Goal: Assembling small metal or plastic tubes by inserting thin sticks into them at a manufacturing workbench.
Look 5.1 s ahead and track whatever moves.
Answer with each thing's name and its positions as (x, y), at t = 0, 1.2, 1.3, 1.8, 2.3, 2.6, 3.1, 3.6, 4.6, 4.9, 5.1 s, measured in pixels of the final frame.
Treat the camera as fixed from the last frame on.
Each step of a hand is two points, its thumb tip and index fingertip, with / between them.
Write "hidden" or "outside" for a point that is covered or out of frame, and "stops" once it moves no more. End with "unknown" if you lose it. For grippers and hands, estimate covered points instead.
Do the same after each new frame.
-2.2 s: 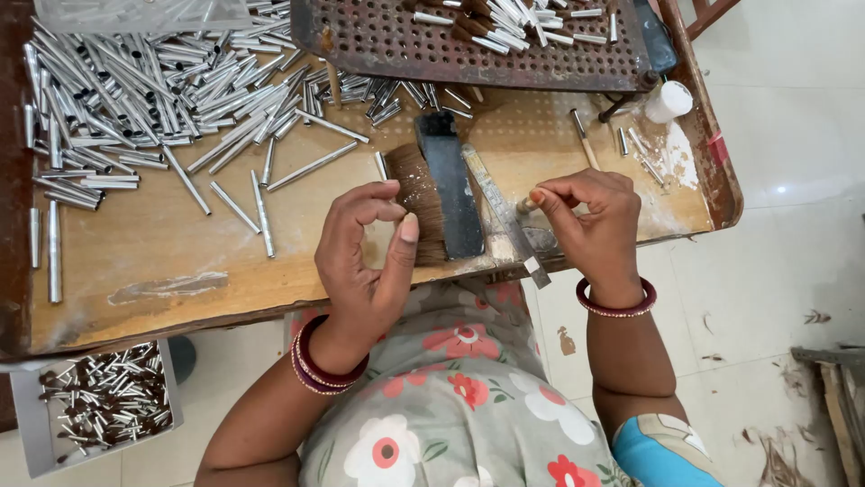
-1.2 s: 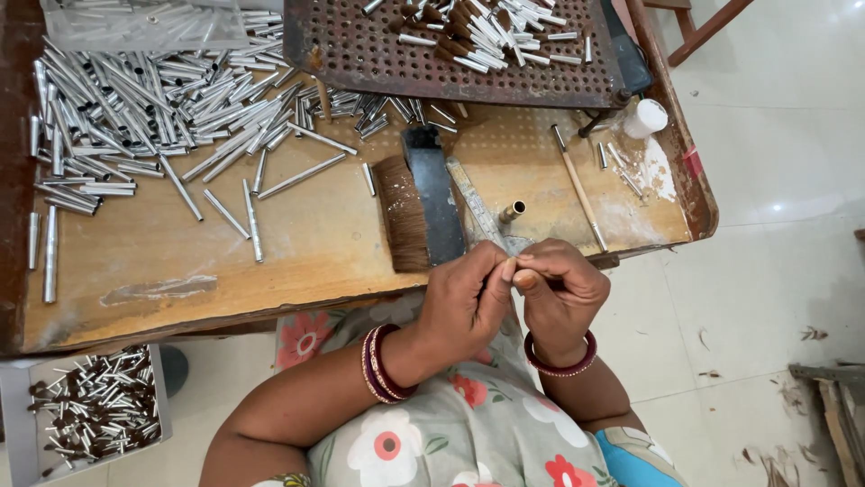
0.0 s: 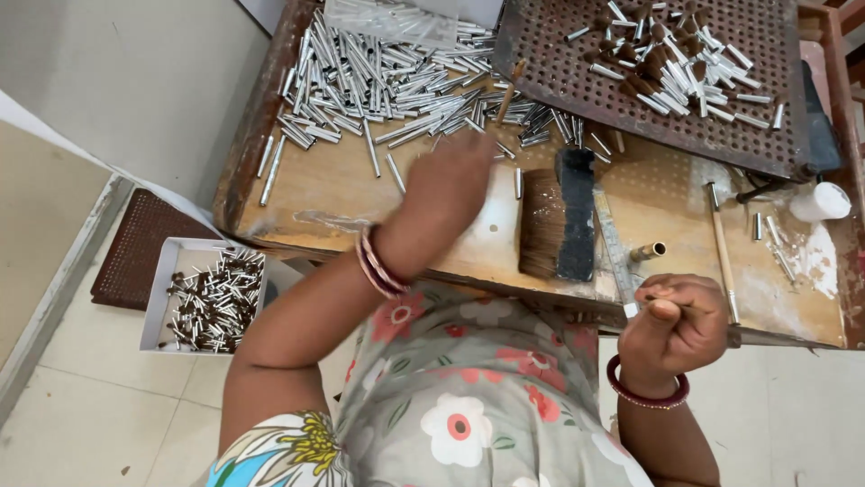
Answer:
wooden push stick with metal tip: (723, 252) (723, 252) (723, 252) (723, 252) (723, 252) (723, 252) (723, 252) (723, 252) (598, 283) (658, 276) (734, 244)
short silver ferrule tube: hidden (613, 293) (614, 298) (612, 302) (608, 301) (605, 300) (608, 307) (602, 286) (552, 239) (559, 247) (600, 276)
tuft of brown bristles: (662, 303) (631, 305) (628, 309) (633, 319) (626, 315) (621, 307) (615, 314) hidden hidden (540, 232) (583, 268)
left hand: (479, 166)/(486, 143) (588, 297)/(600, 281) (583, 299)/(599, 285) (579, 304)/(598, 288) (587, 305)/(592, 290) (585, 306)/(592, 289) (588, 321)/(598, 302) (591, 297)/(602, 284) (552, 252)/(555, 247) (559, 254)/(560, 253) (595, 288)/(600, 284)
right hand: (663, 304)/(666, 293) (653, 309)/(645, 298) (652, 313)/(639, 304) (616, 312)/(631, 305) (630, 327)/(644, 310) (610, 381)/(641, 291) (610, 320)/(621, 303) (604, 311)/(613, 299) (618, 307)/(634, 304) (664, 285)/(676, 279) (653, 292)/(667, 277)

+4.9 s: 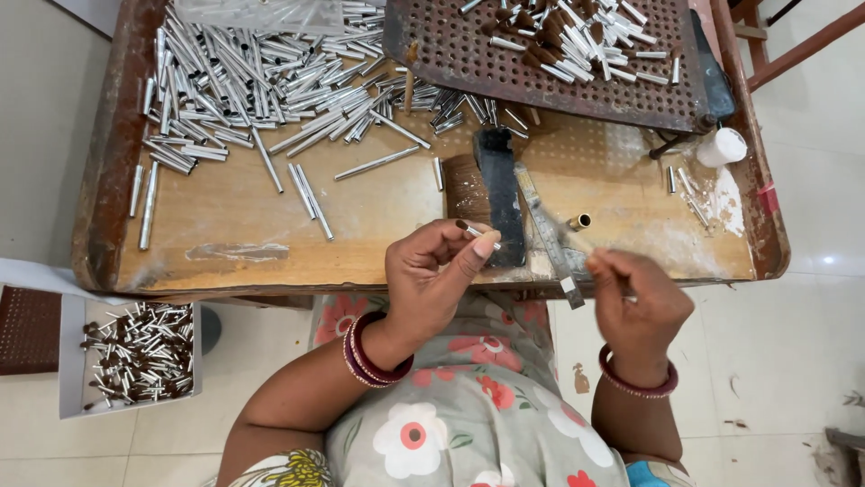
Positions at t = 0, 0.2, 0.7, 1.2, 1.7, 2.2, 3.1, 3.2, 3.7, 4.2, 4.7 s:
wooden push stick with metal tip: (584, 249) (644, 202) stops
short silver ferrule tube: (481, 238) (520, 266) (538, 303) (539, 307) (550, 311) (580, 320) hidden hidden hidden hidden hidden
tuft of brown bristles: (462, 225) (508, 256) (521, 270) (532, 283) (543, 294) (571, 303) hidden hidden hidden hidden hidden
tuft of brown bristles: hidden hidden hidden hidden hidden hidden hidden hidden hidden (468, 255) (515, 269)
left hand: (484, 244)/(486, 243) (521, 276)/(527, 270) (521, 284)/(524, 285) (519, 286)/(529, 282) (545, 316)/(547, 317) (529, 352)/(520, 333) (459, 261)/(444, 207) (471, 279)/(470, 203) (452, 246)/(396, 183) (463, 266)/(459, 245) (471, 272)/(462, 242)
right hand: (590, 257)/(601, 249) (580, 266)/(592, 249) (539, 318)/(548, 300) (535, 321)/(546, 306) (554, 336)/(570, 325) (591, 331)/(590, 319) (587, 169)/(598, 152) (535, 249)/(541, 230) (480, 284)/(485, 273) (476, 255)/(482, 251) (529, 277)/(537, 265)

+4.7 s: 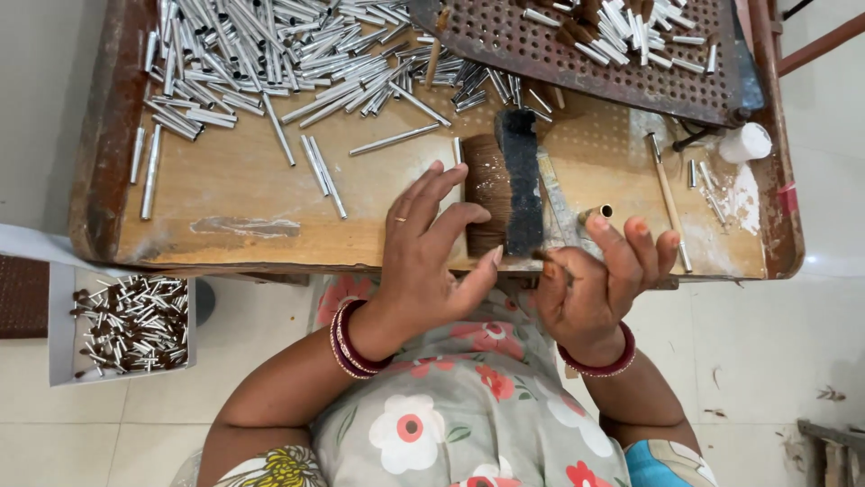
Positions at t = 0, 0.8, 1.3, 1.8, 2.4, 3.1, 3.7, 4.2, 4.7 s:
small brass cylinder mould: (597, 214) (597, 214) (597, 214) (597, 214) (597, 214) (618, 210) stops
tuft of brown bristles: (539, 254) (551, 246) (585, 263) (595, 236) (606, 208) (618, 207) (611, 208) (618, 207) (604, 263)
left hand: (493, 254)/(487, 221) (525, 237)/(518, 250) (575, 253)/(564, 266) (584, 224)/(619, 160) (516, 210)/(512, 144) (464, 181)/(452, 177) (458, 176)/(449, 176) (476, 189)/(463, 182) (592, 254)/(587, 263)
right hand: (555, 263)/(562, 251) (630, 235)/(637, 226) (629, 266)/(626, 255) (618, 206)/(616, 207) (590, 239)/(655, 185) (592, 214)/(611, 211) (584, 212)/(607, 212) (614, 201)/(620, 203) (632, 272)/(619, 263)

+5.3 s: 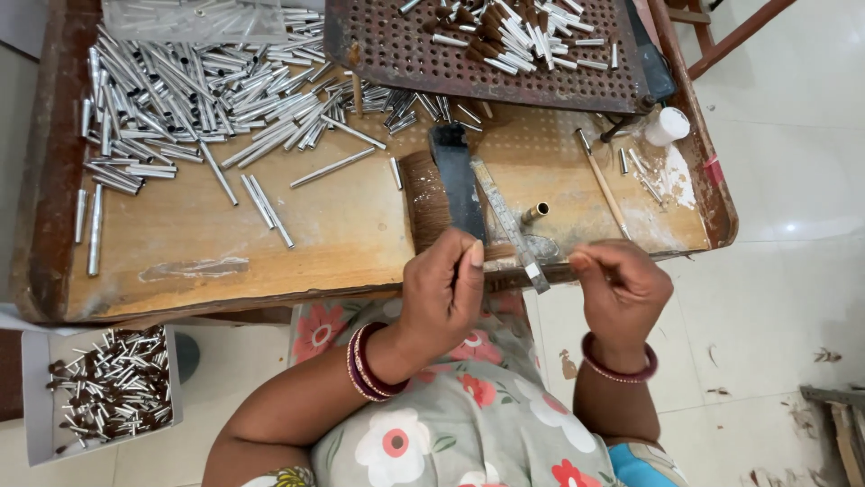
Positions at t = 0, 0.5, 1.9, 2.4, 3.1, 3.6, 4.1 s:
short silver ferrule tube: hidden hidden (529, 306) (519, 279) (515, 290) (509, 294) (507, 284)
tuft of brown bristles: (499, 252) (509, 274) (555, 275) (544, 280) (540, 293) (529, 303) (530, 285)
left hand: (482, 248)/(482, 263) (497, 271)/(494, 284) (519, 310)/(524, 305) (498, 282)/(503, 267) (494, 291)/(499, 275) (492, 294)/(498, 278) (488, 284)/(491, 274)
right hand: (586, 258)/(588, 251) (501, 291)/(507, 263) (561, 278)/(557, 269) (558, 280)/(545, 274) (533, 288)/(541, 283) (516, 302)/(534, 288) (536, 293)/(547, 278)

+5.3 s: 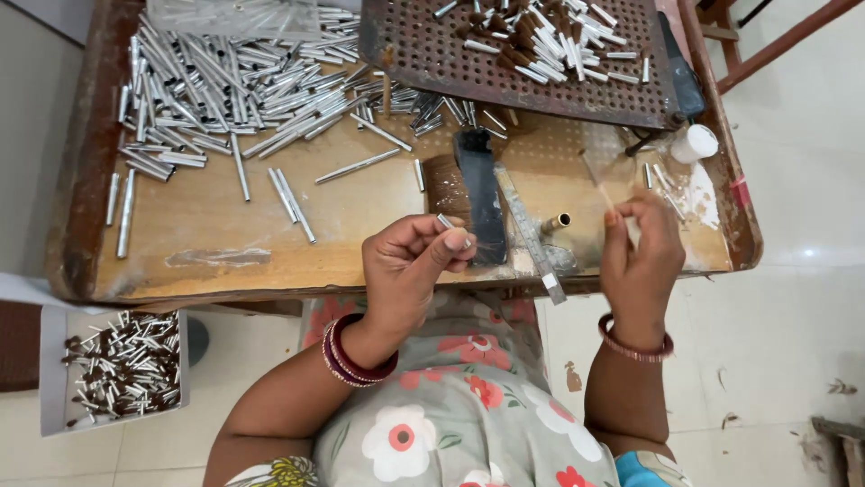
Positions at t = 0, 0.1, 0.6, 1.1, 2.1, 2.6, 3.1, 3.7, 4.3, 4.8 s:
wooden push stick with metal tip: (607, 203) (563, 268) (507, 269) (625, 203) stops
short silver ferrule tube: (449, 226) (449, 226) (462, 238) (521, 291) (540, 307) (548, 314) (567, 318) (586, 173) hidden hidden
tuft of brown bristles: hidden hidden hidden (513, 282) (525, 297) (543, 301) (559, 303) (567, 158) hidden hidden
left hand: (454, 237)/(456, 233) (449, 232)/(453, 225) (465, 245)/(467, 242) (525, 302)/(523, 296) (523, 309)/(522, 301) (541, 328)/(544, 311) (523, 348)/(520, 329) (460, 230)/(464, 209) (491, 276)/(452, 156) (405, 251)/(384, 167)
right hand: (615, 212)/(620, 216) (569, 270)/(579, 264) (528, 283)/(542, 277) (526, 320)/(538, 284) (519, 313)/(532, 306) (544, 333)/(565, 325) (580, 329)/(576, 318) (600, 186)/(599, 176) (569, 285)/(545, 183) (511, 264)/(497, 234)

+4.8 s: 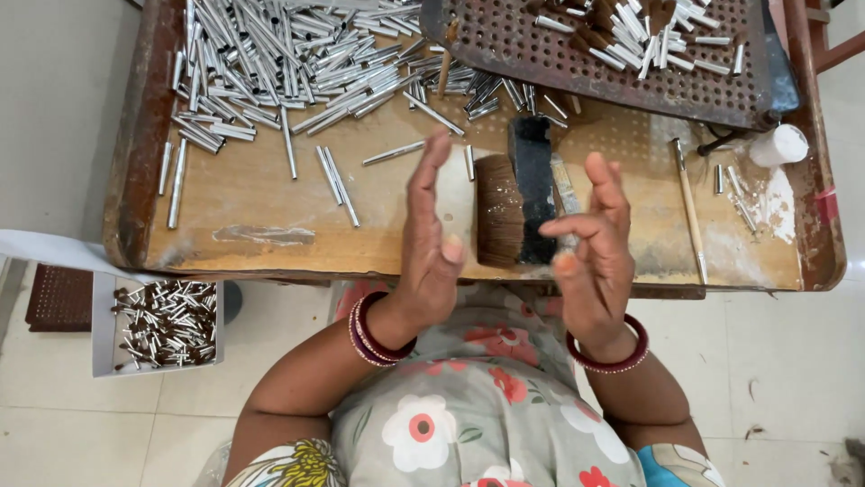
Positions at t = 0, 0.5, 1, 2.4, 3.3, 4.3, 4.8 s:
tuft of brown bristles: hidden (492, 232) (540, 226) (596, 270) (620, 211) (626, 213) (619, 206)
left hand: (453, 236)/(436, 146) (491, 247)/(493, 214) (488, 242)/(488, 228) (582, 253)/(570, 262) (590, 225)/(624, 155) (472, 190)/(462, 193) (472, 192)/(463, 194)
right hand: (562, 259)/(548, 226) (507, 227)/(515, 227) (554, 228)/(558, 222) (630, 271)/(629, 264) (588, 264)/(644, 188) (596, 218)/(620, 216) (598, 214)/(619, 197)

